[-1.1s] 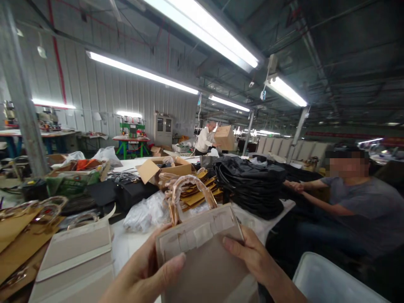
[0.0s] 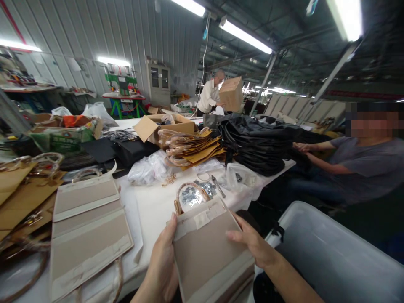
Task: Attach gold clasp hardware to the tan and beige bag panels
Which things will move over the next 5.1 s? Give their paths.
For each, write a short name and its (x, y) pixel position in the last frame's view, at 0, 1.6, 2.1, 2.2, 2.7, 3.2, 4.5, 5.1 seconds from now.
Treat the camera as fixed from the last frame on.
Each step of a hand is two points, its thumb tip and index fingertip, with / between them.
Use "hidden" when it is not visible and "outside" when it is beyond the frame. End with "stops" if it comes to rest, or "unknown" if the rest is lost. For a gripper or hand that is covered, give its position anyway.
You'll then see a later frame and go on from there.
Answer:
tan and beige bag panel with handles: (211, 257) (195, 247) (172, 236) (165, 240) (166, 240) (165, 250) (170, 253) (166, 252)
left hand: (180, 216)/(186, 215) (189, 262)/(187, 235) (153, 232)/(153, 231) (151, 230)/(148, 228) (150, 233)/(136, 227) (143, 237)/(132, 229) (131, 240)/(129, 232) (132, 242)/(129, 233)
right hand: (229, 235)/(217, 214) (192, 277)/(193, 229) (155, 273)/(157, 236) (161, 266)/(163, 235) (171, 192)/(168, 190) (161, 195)/(161, 196) (146, 236)/(145, 234) (142, 244)/(142, 239)

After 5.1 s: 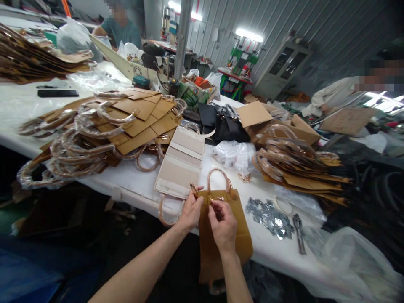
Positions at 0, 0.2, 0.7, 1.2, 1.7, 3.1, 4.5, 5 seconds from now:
tan and beige bag panel with handles: (223, 231) (223, 232) (222, 230) (222, 230) (224, 232) (228, 226) (224, 239) (222, 241)
small gold clasp piece: hidden hidden hidden hidden hidden (250, 181) (233, 204) (241, 205)
left hand: (203, 197)/(202, 188) (203, 197)/(202, 188) (203, 197)/(204, 190) (203, 198)/(204, 191) (204, 197)/(204, 191) (212, 197)/(208, 190) (213, 198)/(214, 198) (225, 193)/(233, 193)
right hand: (212, 207)/(212, 203) (212, 207)/(211, 203) (209, 203)/(209, 200) (207, 201)/(206, 200) (208, 204)/(206, 199) (248, 185)/(246, 183) (236, 205)/(234, 202) (242, 207)/(241, 206)

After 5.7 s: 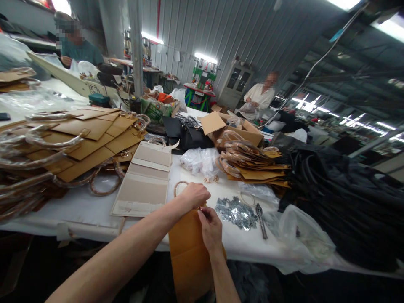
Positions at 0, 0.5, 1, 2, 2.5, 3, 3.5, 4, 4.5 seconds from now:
tan and beige bag panel with handles: (191, 251) (190, 250) (193, 249) (192, 246) (190, 246) (193, 258) (211, 264) (207, 271) (195, 261)
left hand: (205, 201)/(205, 203) (202, 200)/(204, 198) (198, 216)/(191, 199) (197, 214)/(190, 200) (196, 207)/(192, 201) (200, 199)/(193, 210) (206, 209)/(214, 232) (189, 201)/(199, 206) (155, 203)/(169, 202)
right hand: (200, 211)/(200, 211) (202, 203)/(202, 204) (203, 204)/(203, 205) (200, 205)/(199, 205) (200, 206)/(199, 203) (241, 220)/(228, 216) (228, 217)/(219, 221) (232, 230)/(227, 204) (211, 217)/(221, 211)

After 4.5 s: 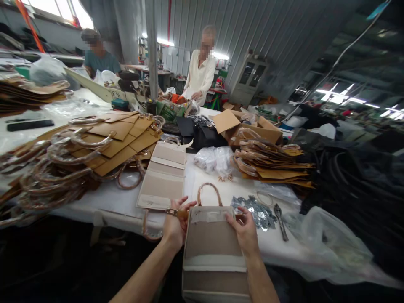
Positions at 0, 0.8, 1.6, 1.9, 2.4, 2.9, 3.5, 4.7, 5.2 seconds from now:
tan and beige bag panel with handles: (213, 252) (215, 241) (215, 236) (215, 236) (215, 236) (214, 246) stops
small silver backing plate: hidden hidden hidden hidden (235, 196) (242, 191) (195, 206) (191, 208) (191, 209)
left hand: (174, 197)/(186, 197) (196, 213)/(197, 205) (196, 212)/(197, 212) (193, 212)/(197, 213) (194, 209)/(198, 211) (197, 218)/(196, 206) (193, 219)/(193, 206) (192, 220)/(190, 206) (190, 216)/(191, 204)
right hand: (228, 213)/(238, 208) (230, 210)/(232, 208) (246, 205)/(242, 202) (239, 205)/(236, 204) (238, 197)/(236, 196) (239, 193)/(237, 191) (196, 205)/(194, 207) (193, 205)/(191, 205) (197, 212)/(193, 206)

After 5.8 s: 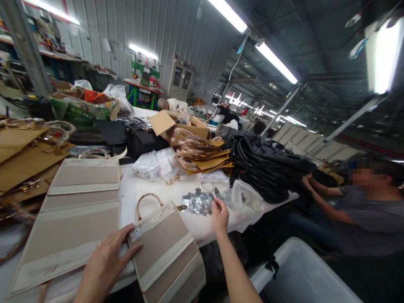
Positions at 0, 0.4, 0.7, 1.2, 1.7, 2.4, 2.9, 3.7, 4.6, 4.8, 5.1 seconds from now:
right hand: (214, 202)/(214, 199) (217, 206)/(215, 201) (215, 205)/(215, 199) (198, 197)/(199, 190) (195, 201)/(202, 193) (190, 194)/(187, 189) (196, 187)/(193, 186) (188, 203)/(187, 205) (195, 202)/(189, 201) (201, 199)/(195, 197) (195, 202)/(189, 199)

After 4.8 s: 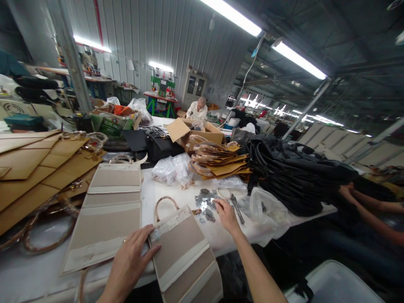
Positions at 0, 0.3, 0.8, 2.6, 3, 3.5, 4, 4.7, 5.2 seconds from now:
left hand: (157, 244)/(154, 229) (157, 244)/(154, 229) (156, 245)/(155, 229) (188, 215)/(184, 212) (187, 217)/(185, 214) (187, 219)/(185, 214) (187, 218)/(186, 214) (188, 221)/(186, 214) (185, 222)/(185, 215)

